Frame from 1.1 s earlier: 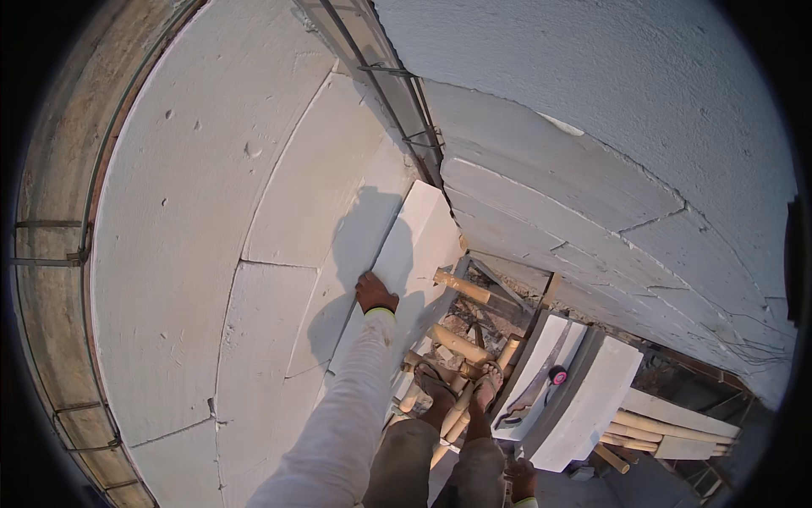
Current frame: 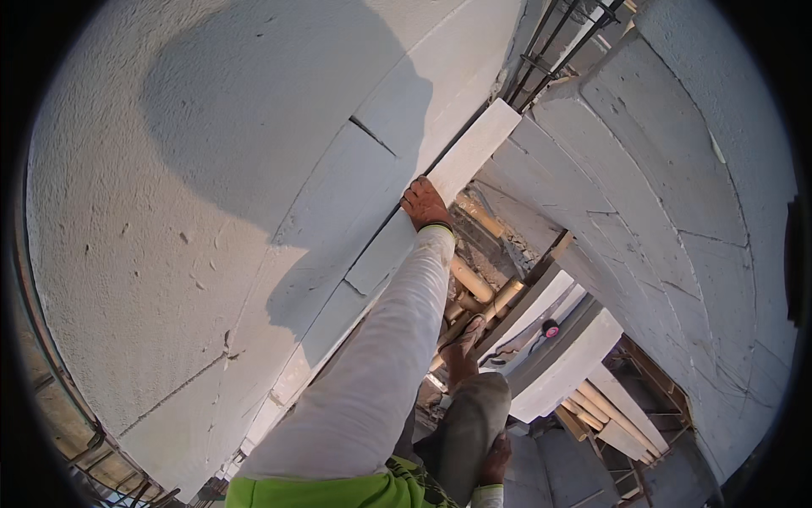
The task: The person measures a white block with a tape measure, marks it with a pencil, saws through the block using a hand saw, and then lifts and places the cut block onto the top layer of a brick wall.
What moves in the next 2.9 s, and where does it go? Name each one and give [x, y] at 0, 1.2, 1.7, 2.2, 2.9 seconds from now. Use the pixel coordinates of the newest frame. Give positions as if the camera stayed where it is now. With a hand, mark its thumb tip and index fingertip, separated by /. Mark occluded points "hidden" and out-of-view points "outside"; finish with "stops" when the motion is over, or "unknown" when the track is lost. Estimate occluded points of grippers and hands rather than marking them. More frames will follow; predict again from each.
long white block: [434, 193] [455, 195] [555, 338] [583, 380] [569, 380]
left hand: [428, 204]/[413, 180] [446, 231]/[427, 193] [537, 348]/[552, 319] [571, 386]/[586, 369] [478, 328]/[488, 300]
right hand: [491, 440]/[494, 433] [400, 474]/[403, 472] [360, 450]/[357, 449] [315, 434]/[310, 430] [377, 448]/[373, 444]

